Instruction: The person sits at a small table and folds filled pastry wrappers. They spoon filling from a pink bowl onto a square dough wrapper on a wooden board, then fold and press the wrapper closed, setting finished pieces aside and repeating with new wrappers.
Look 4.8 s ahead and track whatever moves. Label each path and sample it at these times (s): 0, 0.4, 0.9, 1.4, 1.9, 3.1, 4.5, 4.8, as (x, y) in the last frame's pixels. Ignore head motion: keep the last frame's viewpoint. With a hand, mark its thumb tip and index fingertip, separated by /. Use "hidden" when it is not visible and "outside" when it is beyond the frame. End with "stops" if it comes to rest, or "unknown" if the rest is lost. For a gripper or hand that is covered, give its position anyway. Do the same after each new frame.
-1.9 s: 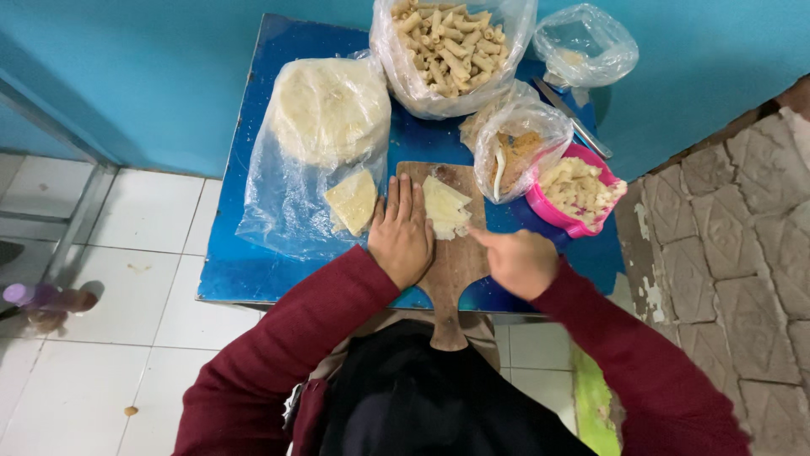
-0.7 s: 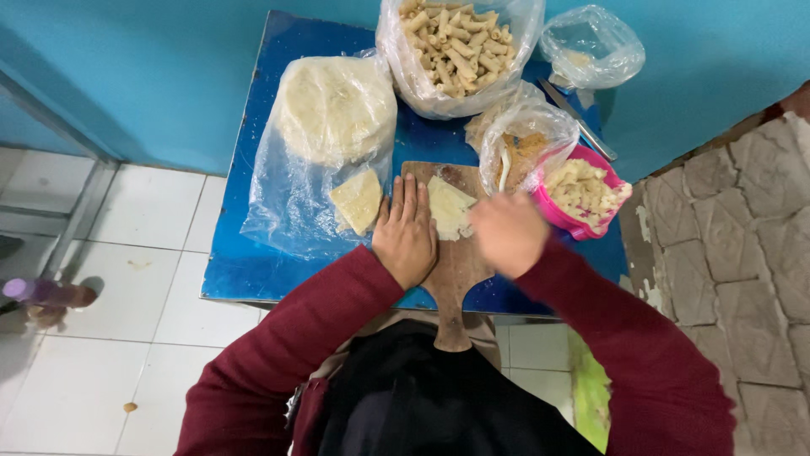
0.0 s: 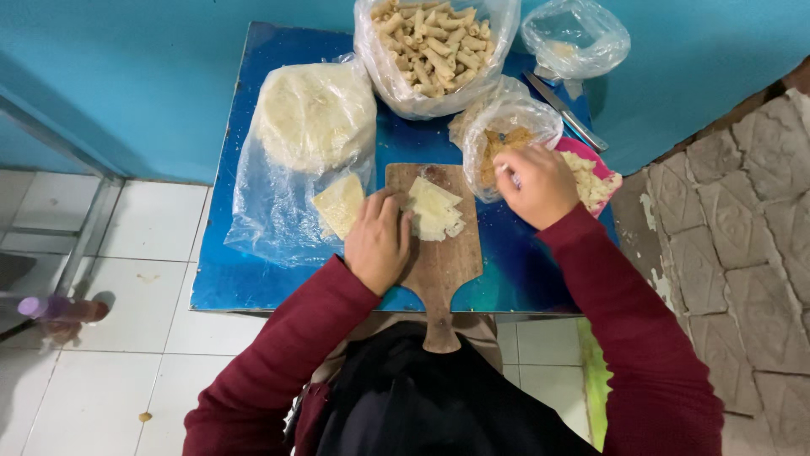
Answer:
small white plastic spoon: (509, 172) (506, 146) (517, 149) (475, 207) (453, 228) (497, 159) stops
left hand: (407, 214)/(401, 197) (412, 222)/(399, 218) (414, 219)/(408, 216) (417, 224)/(410, 220) (415, 219)/(412, 204) (432, 226)/(439, 204) (431, 222)/(427, 218) (430, 219)/(428, 210)
right hand: (499, 172)/(498, 166) (517, 134)/(514, 127) (545, 133)/(535, 130) (512, 203)/(502, 201) (487, 252)/(468, 240) (452, 232)/(461, 227) (446, 221)/(449, 219) (447, 219)/(449, 212)

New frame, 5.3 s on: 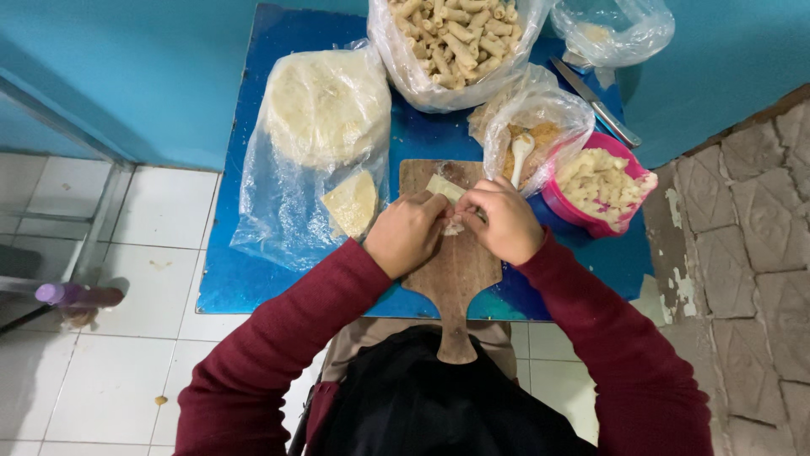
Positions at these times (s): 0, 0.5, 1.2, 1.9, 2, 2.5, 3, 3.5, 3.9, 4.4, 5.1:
small white plastic spoon: (520, 157) (520, 157) (520, 157) (520, 157) (520, 157) (520, 157) (515, 158) (531, 147) (528, 151) (509, 173) (472, 195)
left hand: (443, 219)/(444, 213) (446, 216)/(440, 208) (438, 209)/(437, 206) (433, 211)/(431, 189) (433, 211)/(430, 190) (441, 207)/(439, 192) (460, 31)/(470, 12) (439, 104)/(445, 92) (416, 207)/(408, 198) (428, 212)/(418, 200) (430, 204)/(425, 190)
right hand: (460, 217)/(461, 209) (456, 214)/(456, 210) (458, 205)/(455, 202) (457, 203)/(443, 192) (453, 193)/(442, 183) (468, 189)/(453, 165) (514, 184)/(502, 185) (545, 132)/(548, 129) (560, 131)/(549, 131) (555, 151)/(544, 152) (505, 178)/(498, 179)

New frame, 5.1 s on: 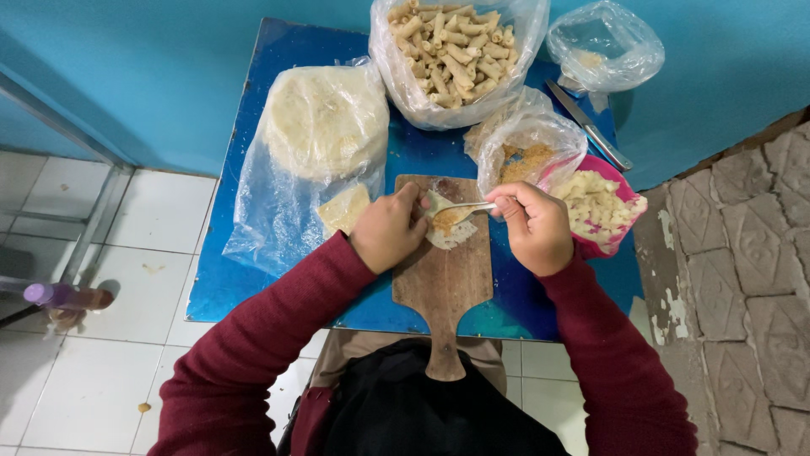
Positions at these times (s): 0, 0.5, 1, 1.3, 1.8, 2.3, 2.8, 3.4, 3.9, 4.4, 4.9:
small white plastic spoon: (466, 210) (563, 174) (523, 184) stops
left hand: (424, 218)/(420, 204) (434, 220)/(430, 206) (437, 223)/(437, 217) (436, 226)/(439, 221) (438, 229)/(442, 216) (439, 231)/(440, 223) (439, 227)/(440, 222) (438, 220)/(431, 211) (435, 227)/(431, 217) (433, 210)/(430, 203) (433, 211)/(429, 203)
right hand: (499, 195)/(492, 196) (610, 161)/(596, 162) (472, 225)/(480, 224) (469, 230)/(475, 228) (473, 224)/(466, 213) (466, 228)/(467, 225) (459, 234)/(454, 224) (456, 222)/(463, 219) (452, 224)/(453, 218) (448, 213)/(451, 205) (447, 207)/(450, 204)

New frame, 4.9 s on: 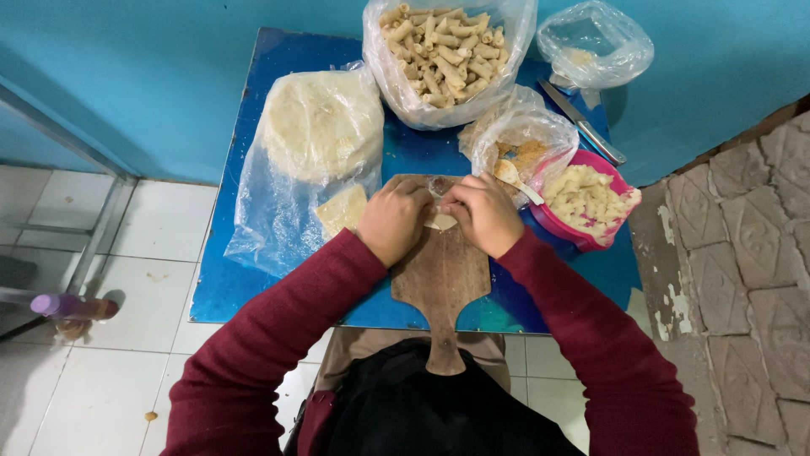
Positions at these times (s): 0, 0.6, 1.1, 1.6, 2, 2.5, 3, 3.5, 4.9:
small white plastic spoon: (516, 180) (516, 180) (516, 180) (517, 176) (518, 173) (519, 170) (515, 176) (515, 173) (479, 192)
thin dough wrapper piece: (434, 200) (432, 198) (431, 194) (448, 191) hidden hidden hidden hidden hidden
left hand: (431, 210)/(427, 203) (427, 206)/(426, 199) (418, 217)/(418, 217) (422, 220)/(423, 217) (430, 211)/(408, 201) (431, 206)/(418, 199) (430, 214)/(418, 200) (426, 214)/(419, 199) (427, 211)/(427, 191)
right hand: (445, 207)/(448, 203) (440, 200)/(441, 195) (443, 199)/(432, 188) (454, 182)/(454, 177) (485, 141)/(490, 128) (530, 181)/(537, 177) (525, 189)/(533, 180) (531, 162)/(534, 167) (501, 207)/(503, 196)

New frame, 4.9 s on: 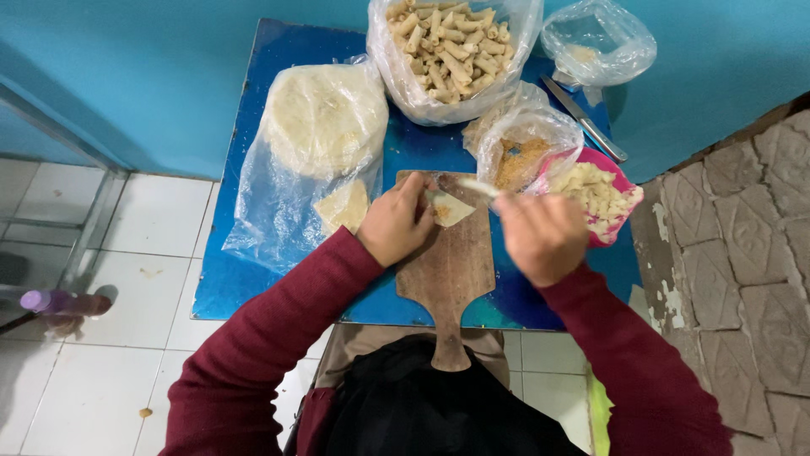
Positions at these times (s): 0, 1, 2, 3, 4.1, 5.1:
small white plastic spoon: (482, 189) (516, 178) stops
thin dough wrapper piece: (449, 209) (447, 210) (440, 203) (439, 201) (439, 192) (428, 186)
left hand: (429, 207)/(429, 187) (436, 216)/(435, 189) (440, 225)/(429, 210) (427, 201)/(421, 197) (430, 211)/(426, 202) (421, 190)/(422, 183)
right hand: (504, 204)/(505, 193) (456, 199)/(456, 191) (452, 221)/(452, 213) (447, 205)/(451, 195) (440, 205)/(443, 197) (439, 186)/(435, 182)

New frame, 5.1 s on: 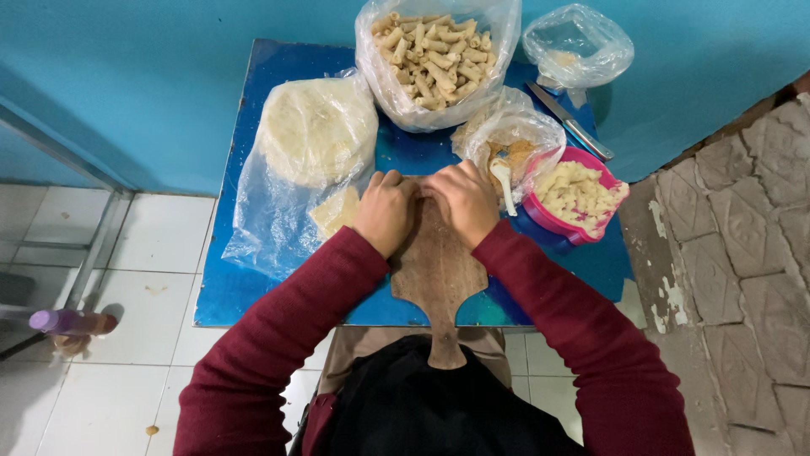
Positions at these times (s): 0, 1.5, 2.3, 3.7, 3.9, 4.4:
left hand: (416, 195)/(417, 188) (433, 103)/(413, 57) (312, 241)/(308, 238) (325, 206)/(327, 199) (336, 190)/(331, 181) (348, 230)/(338, 196)
right hand: (433, 190)/(428, 186) (493, 144)/(495, 138) (494, 144)/(498, 139) (481, 157)/(482, 148) (479, 157)/(481, 149) (455, 182)/(456, 165)

